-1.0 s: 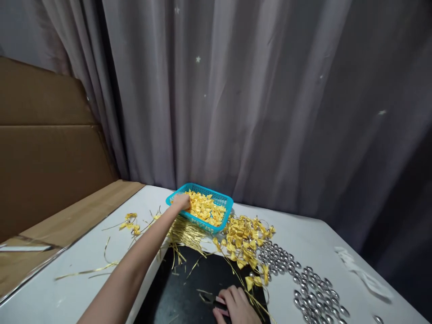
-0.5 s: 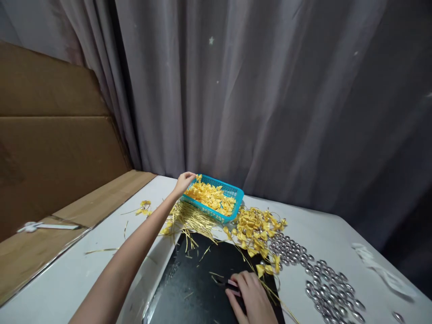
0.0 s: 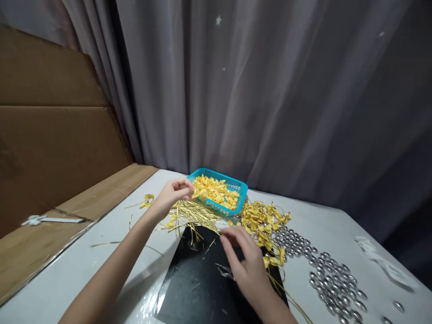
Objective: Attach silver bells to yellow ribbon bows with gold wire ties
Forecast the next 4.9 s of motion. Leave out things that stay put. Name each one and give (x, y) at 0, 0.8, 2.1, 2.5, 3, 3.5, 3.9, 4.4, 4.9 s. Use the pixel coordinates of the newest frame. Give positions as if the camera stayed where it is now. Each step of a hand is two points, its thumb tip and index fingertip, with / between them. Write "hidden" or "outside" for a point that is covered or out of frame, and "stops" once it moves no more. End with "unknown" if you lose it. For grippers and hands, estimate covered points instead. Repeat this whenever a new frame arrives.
yellow ribbon bow: (199, 193) (214, 228) (215, 236) (217, 214) (210, 221) (212, 229) (210, 231) (208, 253) (207, 251)
left hand: (196, 189)/(193, 192) (213, 224)/(216, 225) (209, 234)/(204, 241) (211, 215)/(208, 220) (206, 218)/(198, 227) (209, 226)/(201, 233) (215, 228)/(212, 228) (208, 248)/(208, 240) (199, 211)/(201, 204)
right hand: (225, 238)/(219, 235) (223, 229)/(221, 233) (222, 232)/(220, 239) (219, 212)/(224, 223) (209, 228)/(213, 238) (215, 224)/(215, 227) (212, 227)/(210, 230) (228, 223)/(229, 228) (247, 211)/(248, 216)

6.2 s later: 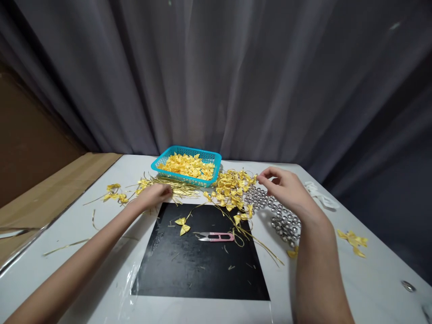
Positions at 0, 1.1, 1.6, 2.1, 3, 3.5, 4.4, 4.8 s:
yellow ribbon bow: hidden (184, 160) (189, 183) (195, 197) (191, 195) (186, 202) (194, 212) (191, 196)
left hand: (174, 196)/(172, 194) (190, 161)/(189, 158) (190, 190)/(185, 180) (190, 195)/(190, 183) (190, 197)/(194, 183) (189, 204)/(192, 186) (190, 209)/(184, 215) (187, 196)/(182, 204)
right hand: (258, 176)/(260, 182) (249, 173)/(251, 179) (192, 190)/(193, 185) (199, 190)/(200, 190) (194, 192)/(189, 183) (192, 201)/(184, 201) (200, 205)/(201, 212) (195, 188)/(204, 191)

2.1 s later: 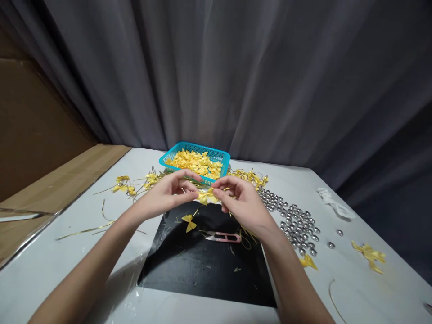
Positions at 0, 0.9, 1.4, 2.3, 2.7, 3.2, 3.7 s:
yellow ribbon bow: (206, 195) (202, 193) (198, 200) (204, 211) (202, 195) (201, 197) (198, 202)
left hand: (201, 194)/(202, 181) (202, 195)/(205, 181) (201, 203)/(203, 184) (200, 207)/(193, 213) (198, 194)/(192, 201) (197, 195)/(190, 202) (196, 198)/(190, 205)
right hand: (211, 188)/(211, 189) (207, 191)/(201, 181) (203, 199)/(195, 199) (210, 204)/(211, 211) (207, 186)/(216, 191) (196, 204)/(201, 211) (202, 196)/(198, 196)

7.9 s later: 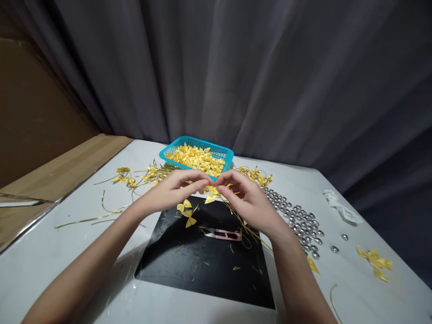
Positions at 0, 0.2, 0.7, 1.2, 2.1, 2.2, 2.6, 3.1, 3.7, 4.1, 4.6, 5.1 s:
yellow ribbon bow: (212, 193) (210, 199) (207, 205) (207, 209) (211, 207) (211, 206) (210, 202) (213, 183) (208, 190) (208, 194) (208, 195) (198, 196)
left hand: (211, 182)/(214, 188) (213, 189)/(215, 191) (209, 199)/(209, 201) (204, 206)/(202, 210) (209, 200)/(206, 206) (207, 199)/(204, 205) (206, 196)/(201, 203) (206, 184)/(201, 191) (203, 187)/(199, 193) (204, 190)/(197, 197) (202, 191)/(195, 198) (198, 195)/(194, 195)
right hand: (217, 186)/(216, 186) (215, 190)/(212, 196) (213, 201)/(212, 204) (214, 203)/(213, 207) (214, 204)/(215, 208) (213, 200)/(214, 206) (213, 195)/(216, 200) (202, 189)/(201, 192) (213, 186)/(209, 187) (213, 187)/(211, 193) (213, 188)/(211, 195) (223, 181)/(223, 182)

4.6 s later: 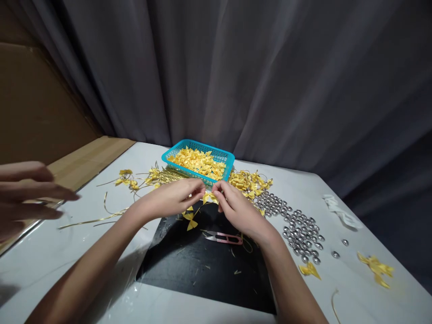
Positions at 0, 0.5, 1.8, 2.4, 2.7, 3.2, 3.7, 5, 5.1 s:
yellow ribbon bow: (209, 198) (199, 199) stops
left hand: (204, 194)/(197, 201) (199, 198)/(195, 198) outside outside unknown
right hand: (215, 191)/(213, 198) (225, 184)/(225, 186) (215, 190)/(221, 187) (218, 190)/(220, 189) (217, 189)/(220, 191) (124, 310)/(129, 285) (267, 201)/(274, 203) (219, 191)/(215, 196) (218, 194)/(214, 197)

